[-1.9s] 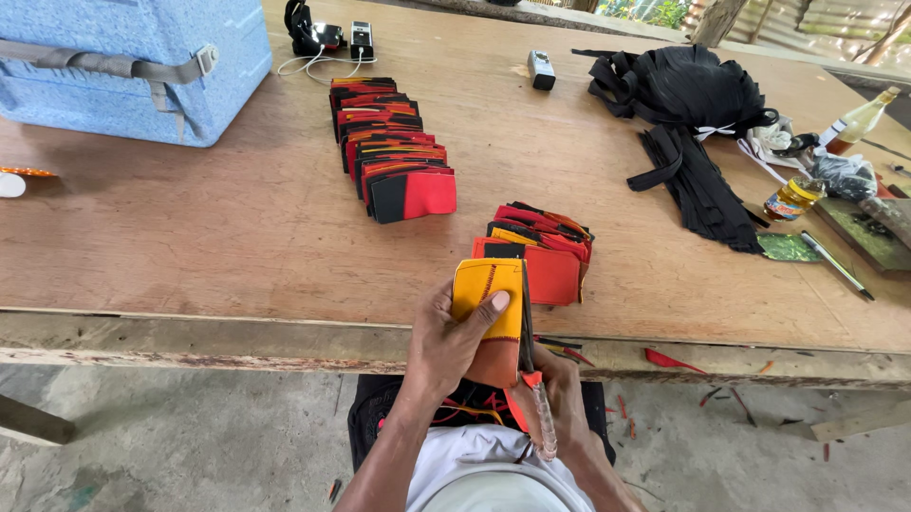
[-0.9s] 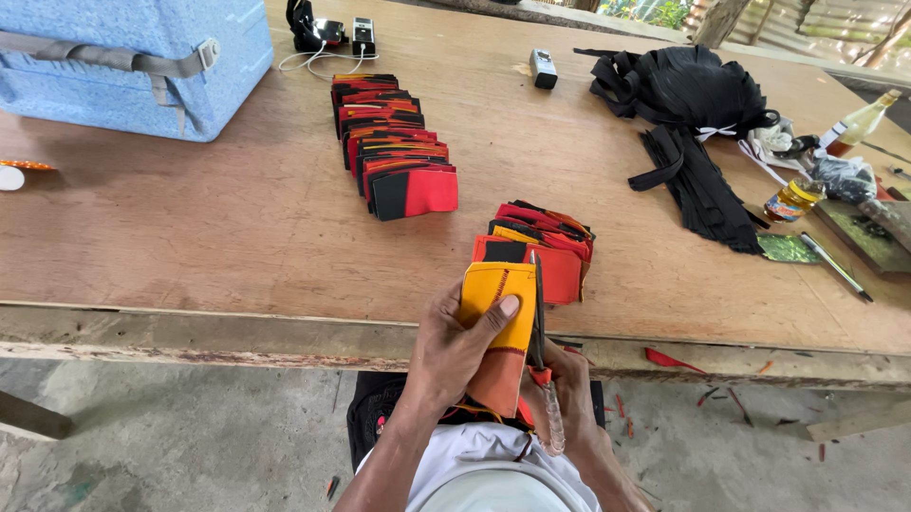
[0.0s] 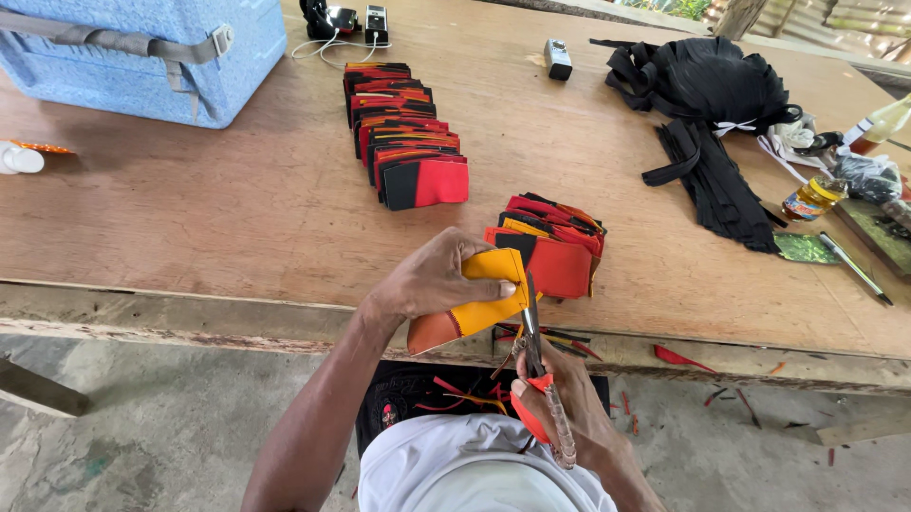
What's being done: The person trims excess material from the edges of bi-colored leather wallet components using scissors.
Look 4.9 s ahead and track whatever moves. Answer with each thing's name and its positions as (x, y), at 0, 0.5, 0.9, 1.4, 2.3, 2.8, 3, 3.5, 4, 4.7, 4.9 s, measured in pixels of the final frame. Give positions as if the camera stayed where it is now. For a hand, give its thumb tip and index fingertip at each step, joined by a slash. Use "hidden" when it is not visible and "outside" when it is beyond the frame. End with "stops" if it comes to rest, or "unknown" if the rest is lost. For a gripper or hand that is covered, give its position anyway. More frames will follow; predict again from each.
orange-handled scissors: (537, 370) (537, 369) (540, 372) (540, 376) (537, 372) (533, 375) (538, 374) (629, 285) (635, 279) (634, 290) (663, 299)
yellow and brown leather wallet piece: (468, 304) (470, 305) (472, 306) (468, 311) (470, 325) (472, 340) (476, 345) (439, 180) (442, 177) (425, 183) (425, 183)
red and black leather wallet piece: (545, 263) (545, 263) (545, 263) (545, 263) (545, 263) (545, 263) (545, 263) (545, 263) (545, 263) (560, 278) (569, 318)
left hand: (510, 292)/(509, 285) (513, 293)/(512, 284) (516, 299)/(515, 287) (514, 304)/(517, 299) (515, 305)/(515, 307) (519, 316)/(520, 317) (518, 317)/(515, 314) (460, 185)/(467, 131) (450, 192)/(459, 131) (534, 281)/(534, 245) (541, 321)/(548, 284)
right hand: (514, 386)/(532, 379) (513, 382)/(532, 377) (517, 381)/(531, 381) (521, 386)/(529, 396) (519, 380)/(520, 384) (521, 385)/(522, 395) (522, 384)/(525, 390) (613, 295)/(606, 312) (620, 290)/(606, 304) (618, 298)/(603, 310) (642, 307)/(629, 323)

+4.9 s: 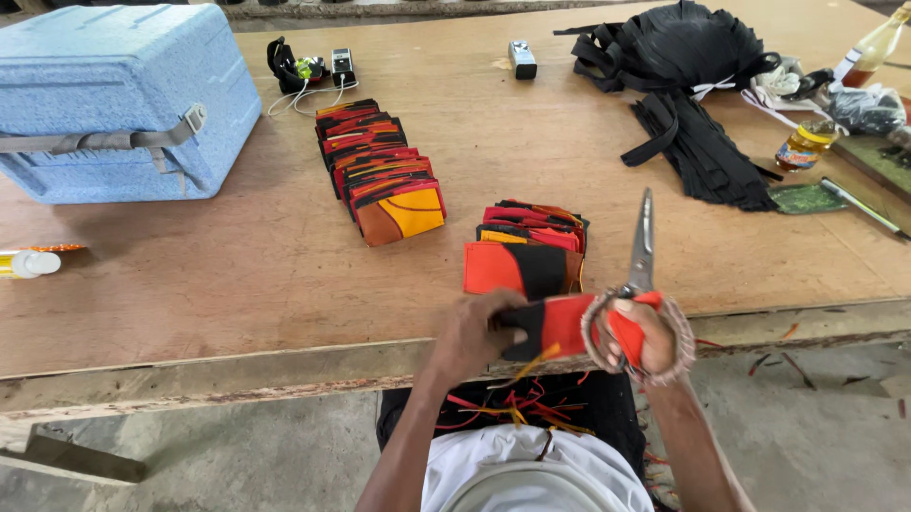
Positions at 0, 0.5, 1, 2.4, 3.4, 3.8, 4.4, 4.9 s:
orange-handled scissors: (641, 292) (581, 398) (529, 390) stops
red and black leather wallet piece: (547, 327) (476, 318) (455, 292) (459, 284) (461, 285) (459, 288) (466, 296) (464, 298)
left hand: (518, 334)/(519, 297) (449, 300)/(433, 284) (474, 319)/(469, 295) (487, 329)/(473, 299) (486, 332)/(474, 302) stops
right hand: (621, 303)/(611, 321) (565, 418)/(575, 413) (511, 403)/(523, 407) (502, 398)/(520, 396) (508, 404)/(522, 409) (508, 404)/(525, 414) (513, 407)/(523, 405) (516, 404)/(528, 413)

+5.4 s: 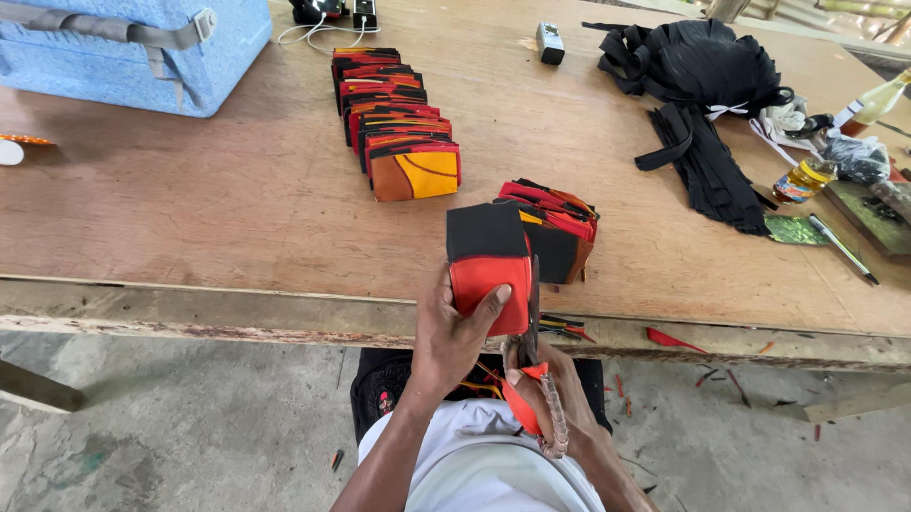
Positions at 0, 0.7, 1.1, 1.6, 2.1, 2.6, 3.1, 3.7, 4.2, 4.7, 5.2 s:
red and black leather wallet piece: (490, 267) (489, 271) (490, 271) (491, 277) (495, 279) (493, 279) (492, 297) (495, 312) (492, 322) (496, 336) (491, 335)
left hand: (507, 285)/(494, 251) (513, 293)/(492, 257) (512, 295)/(491, 254) (511, 296)/(494, 254) (516, 296)/(499, 258) (516, 299)/(499, 250) (502, 291)/(504, 275) (505, 299)/(512, 294) (502, 298)/(506, 291) (509, 308)/(515, 303) (500, 306)/(508, 302)
right hand: (509, 371)/(521, 372) (515, 367)/(526, 371) (515, 367)/(527, 379) (512, 364)/(514, 359) (514, 358)/(504, 339) (518, 355)/(517, 354) (521, 374)/(515, 370) (511, 361)/(527, 356) (511, 371)/(518, 367) (519, 370)/(525, 363) (515, 367)/(518, 373)

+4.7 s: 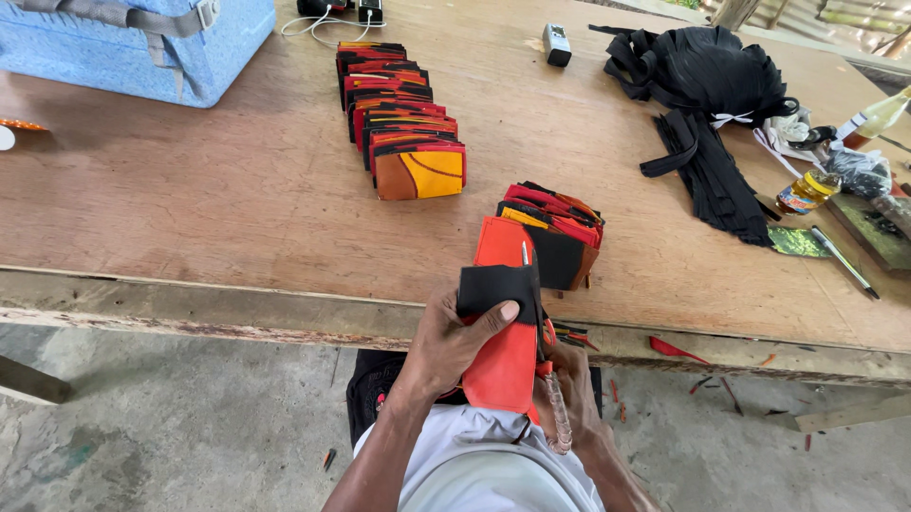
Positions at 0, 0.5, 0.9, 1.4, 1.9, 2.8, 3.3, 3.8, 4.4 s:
orange-handled scissors: (542, 361) (538, 366) (540, 367) (532, 363) (518, 362) (528, 356) (535, 347) (542, 347) (555, 339)
red and black leather wallet piece: (500, 336) (494, 334) (482, 322) (438, 262) (451, 268) (456, 273) (464, 279) (470, 281) (483, 285)
left hand: (514, 307)/(520, 303) (504, 305)/(512, 300) (484, 304)/(487, 295) (455, 276)/(438, 252) (489, 281)/(474, 259) (498, 288)/(479, 264) (508, 297)/(494, 275) (513, 301)/(500, 279) (527, 307)/(515, 285)
right hand: (520, 369)/(526, 363) (516, 366)/(518, 372) (522, 378)/(530, 391) (513, 375)/(523, 389) (500, 374)/(501, 363) (511, 365)/(519, 370) (514, 354)/(528, 362) (523, 355)/(536, 364) (531, 345)/(532, 342)

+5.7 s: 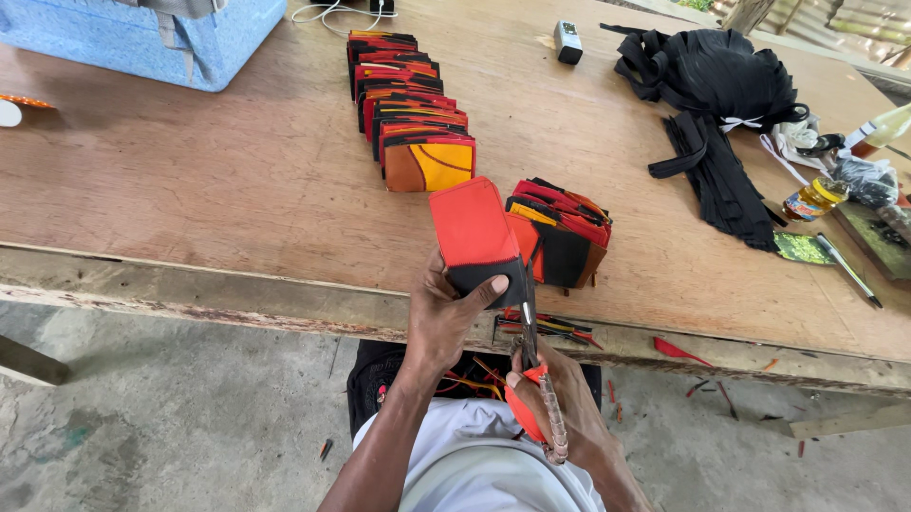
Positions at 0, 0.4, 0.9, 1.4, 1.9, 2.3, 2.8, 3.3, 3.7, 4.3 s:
red and black leather wallet piece: (477, 242) (475, 241) (480, 239) (483, 242) (490, 252) (492, 256) (491, 269) (503, 281) (503, 284) (503, 289)
left hand: (503, 280)/(487, 241) (502, 278)/(488, 242) (507, 280)/(490, 238) (508, 283)/(491, 237) (518, 293)/(501, 247) (520, 297)/(501, 244) (513, 286)/(499, 248) (523, 291)/(509, 254) stops
right hand: (508, 375)/(523, 373) (511, 377)/(528, 373) (515, 373)/(530, 376) (522, 376)/(534, 384) (517, 363)/(532, 367) (523, 364)/(532, 369) (517, 374)/(529, 386) (519, 366)/(527, 361) (523, 366)/(526, 365) (528, 364)/(534, 376)

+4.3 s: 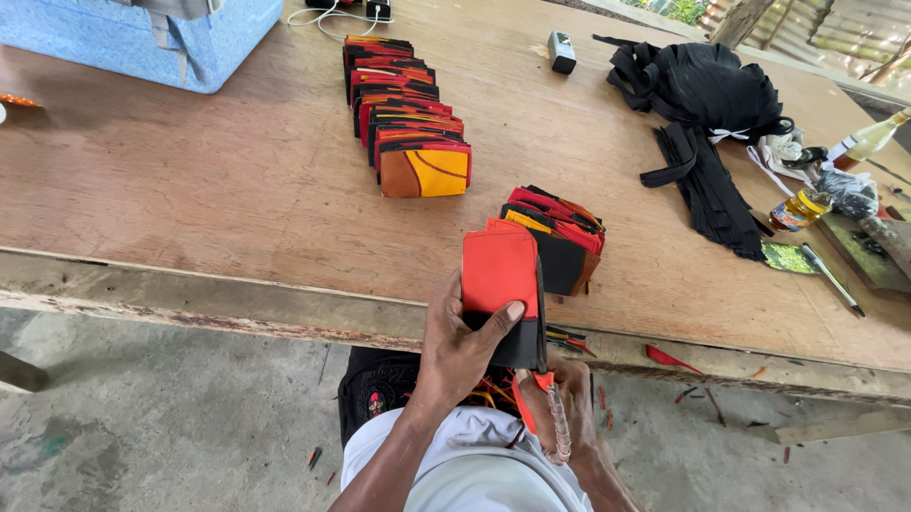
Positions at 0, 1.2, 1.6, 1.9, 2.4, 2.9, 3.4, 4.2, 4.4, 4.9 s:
orange-handled scissors: (542, 367) (538, 366) (544, 364) (543, 368) (532, 390) (531, 382) (533, 383) (533, 383) (528, 387) (522, 399)
red and black leather wallet piece: (501, 297) (499, 327) (507, 329) (505, 336) (467, 319) (461, 316) (458, 319) (466, 341) (463, 345) (465, 365)
left hand: (520, 305)/(509, 267) (517, 295)/(515, 274) (523, 298)/(518, 278) (523, 302)/(520, 278) (501, 307)/(503, 294) (498, 305)/(505, 292) (500, 312)/(504, 300) (510, 318)/(501, 317) (509, 322)/(506, 320) (509, 342)/(496, 344)
right hand: (524, 372)/(530, 384) (510, 374)/(515, 368) (514, 362)/(519, 357) (517, 368)/(514, 369) (515, 409)/(526, 399) (510, 396)/(530, 393) (517, 396)/(530, 399) (512, 393)/(531, 394) (512, 396)/(528, 403) (510, 412)/(516, 417)

